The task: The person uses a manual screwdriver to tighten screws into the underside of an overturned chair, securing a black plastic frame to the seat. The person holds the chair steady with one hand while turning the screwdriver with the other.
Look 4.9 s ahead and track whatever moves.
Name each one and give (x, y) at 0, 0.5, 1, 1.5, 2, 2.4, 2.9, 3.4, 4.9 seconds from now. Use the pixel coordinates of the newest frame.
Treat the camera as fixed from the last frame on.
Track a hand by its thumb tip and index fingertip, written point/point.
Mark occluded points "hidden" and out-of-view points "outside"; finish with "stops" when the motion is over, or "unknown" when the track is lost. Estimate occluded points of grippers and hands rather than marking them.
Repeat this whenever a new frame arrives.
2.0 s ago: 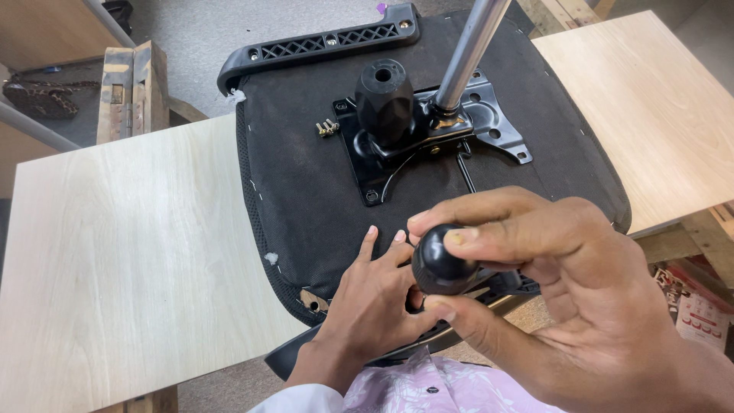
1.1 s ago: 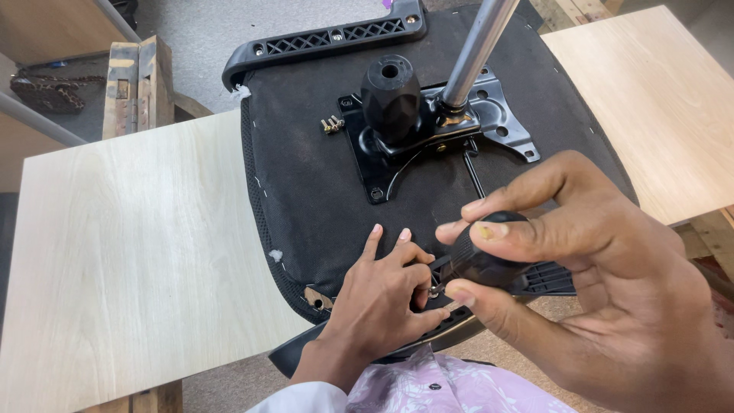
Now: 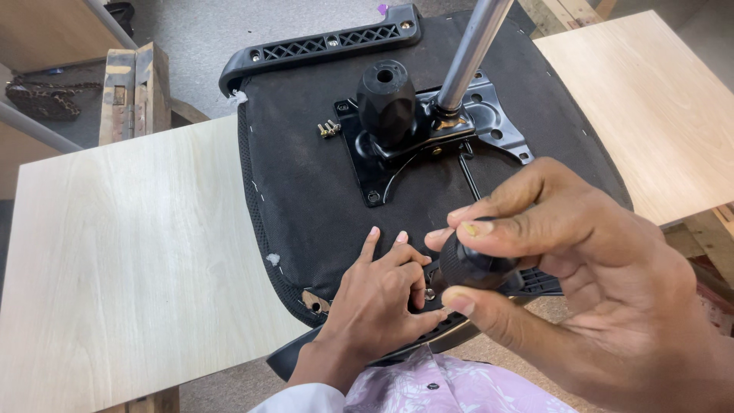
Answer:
black-handled screwdriver: (468, 263) (465, 261) (467, 268) (464, 250) (474, 247) (478, 251) (479, 252) (458, 283) (434, 259)
small metal screw: (430, 294) (434, 299) (442, 303) (437, 299) (433, 300) (433, 302) (425, 301) (413, 305) (403, 302)
left hand: (442, 315)/(408, 311) (441, 315)/(408, 316) (441, 313)/(409, 314) (439, 319)/(410, 317) (437, 318)/(410, 318) (438, 321)/(409, 317) (446, 322)/(402, 239) stops
right hand: (465, 300)/(467, 229) (470, 306)/(462, 241) (477, 321)/(474, 254) (485, 288)/(480, 220) (496, 274)/(490, 216) (483, 294)/(489, 225) (494, 290)/(492, 222) (472, 316)/(461, 259) (439, 291)/(432, 229)

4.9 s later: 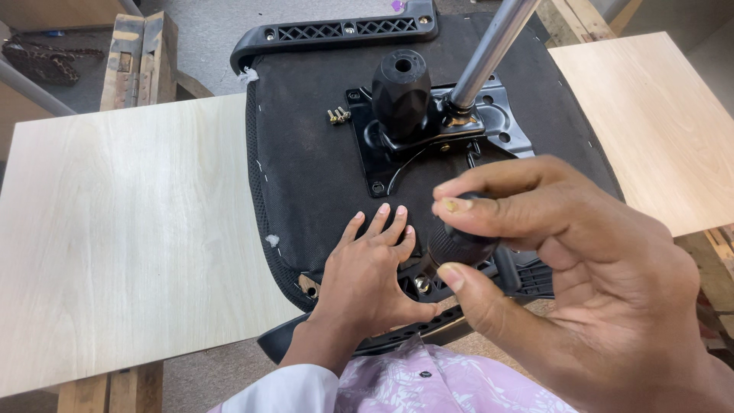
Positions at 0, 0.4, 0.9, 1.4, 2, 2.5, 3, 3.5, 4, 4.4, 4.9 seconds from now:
black-handled screwdriver: (458, 242) (457, 243) (467, 255) (479, 255) (491, 257) (494, 247) (497, 247) (486, 240) (482, 242) (486, 253) (489, 242)
right hand: (459, 276)/(459, 211) (472, 277)/(464, 212) (484, 287)/(467, 223) (495, 283)/(485, 224) (517, 285)/(508, 222) (518, 272)/(509, 211) (483, 276)/(504, 207) (475, 273)/(504, 204) (502, 274)/(496, 207) (504, 285)/(502, 219) (508, 277)/(515, 208)

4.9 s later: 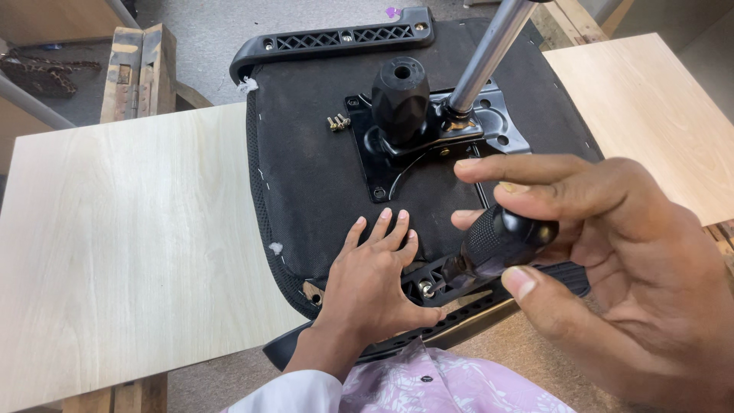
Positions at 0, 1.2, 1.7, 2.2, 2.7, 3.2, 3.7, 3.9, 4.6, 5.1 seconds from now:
black-handled screwdriver: (495, 242) (486, 233) (485, 238) (494, 225) (483, 229) (489, 240) (481, 237) (488, 241) (490, 234) (493, 230)
left hand: (441, 321)/(409, 238) (432, 323)/(408, 308) (434, 325)/(405, 310) (434, 324)/(406, 309) (436, 322)/(406, 311) (435, 322)/(407, 309) (435, 323)/(403, 314) (434, 323)/(403, 314) stops
right hand: (515, 276)/(520, 208) (479, 257)/(481, 193) (499, 256)/(481, 198) (506, 248)/(494, 174) (470, 255)/(493, 183) (485, 267)/(527, 195) (507, 257)/(501, 200) (494, 274)/(501, 214) (500, 262)/(508, 196) (496, 258)/(513, 193)

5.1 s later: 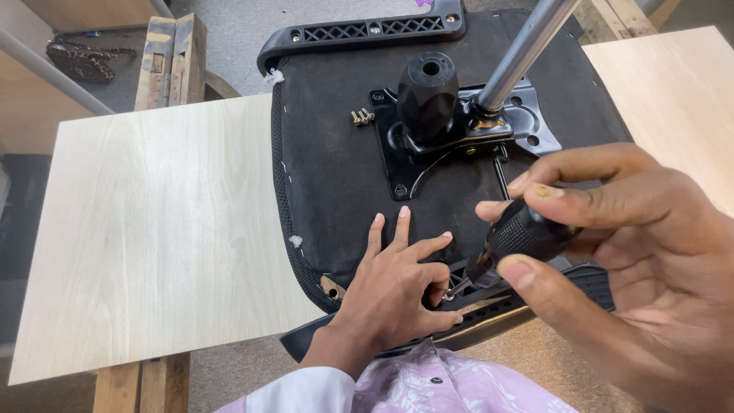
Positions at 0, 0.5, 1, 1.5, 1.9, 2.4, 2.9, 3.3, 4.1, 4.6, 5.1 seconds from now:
black-handled screwdriver: (520, 236) (519, 244) (500, 262) (487, 274) (508, 236) (505, 239) (498, 246) (492, 244) (500, 223) (495, 256) (515, 240)
right hand: (520, 266)/(544, 199) (505, 277)/(536, 205) (520, 295)/(516, 236) (498, 305)/(490, 245) (509, 264)/(524, 195) (519, 268)/(532, 203) (518, 273)/(529, 207) (489, 287)/(514, 214) (504, 257)/(548, 188) (514, 285)/(493, 230) (503, 275)/(520, 213)

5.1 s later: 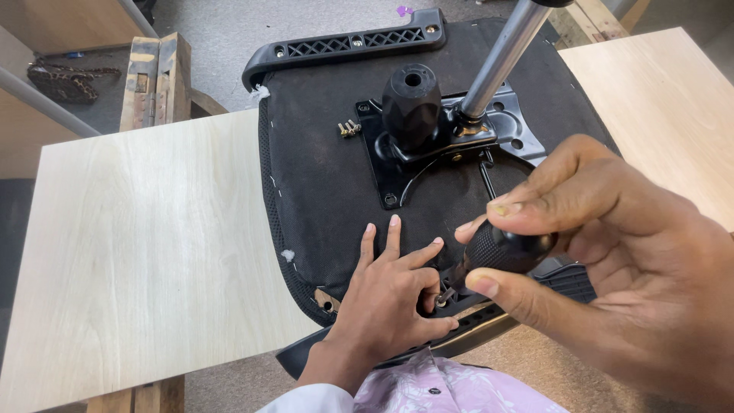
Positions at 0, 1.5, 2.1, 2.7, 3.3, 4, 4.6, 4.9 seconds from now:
black-handled screwdriver: (498, 249) (512, 246) (513, 226) (486, 267) (487, 258) (492, 264) (495, 244) (496, 234)
right hand: (489, 283)/(501, 223) (528, 271)/(554, 197) (497, 259)/(554, 181) (483, 302)/(490, 237) (487, 295)/(494, 223) (492, 296)/(505, 225) (488, 275)/(524, 198) (494, 269)/(529, 203)

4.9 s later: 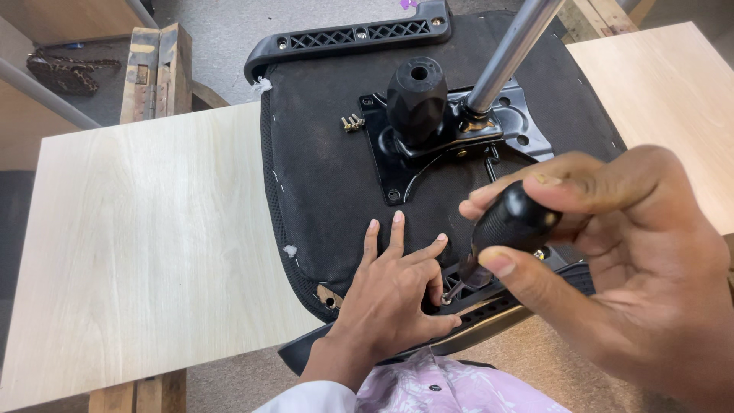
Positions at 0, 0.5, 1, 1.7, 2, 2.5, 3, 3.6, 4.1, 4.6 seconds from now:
black-handled screwdriver: (505, 228) (502, 222) (495, 237) (516, 239) (507, 248) (518, 265) (525, 245) (523, 245) (512, 241) (504, 242)
right hand: (502, 264)/(539, 197) (510, 260)/(544, 189) (479, 272)/(498, 204) (524, 274)/(531, 204) (497, 274)/(515, 212) (527, 302)/(524, 230) (524, 284)/(556, 203) (513, 280)/(568, 200) (519, 273)/(554, 202) (509, 281)/(552, 204)

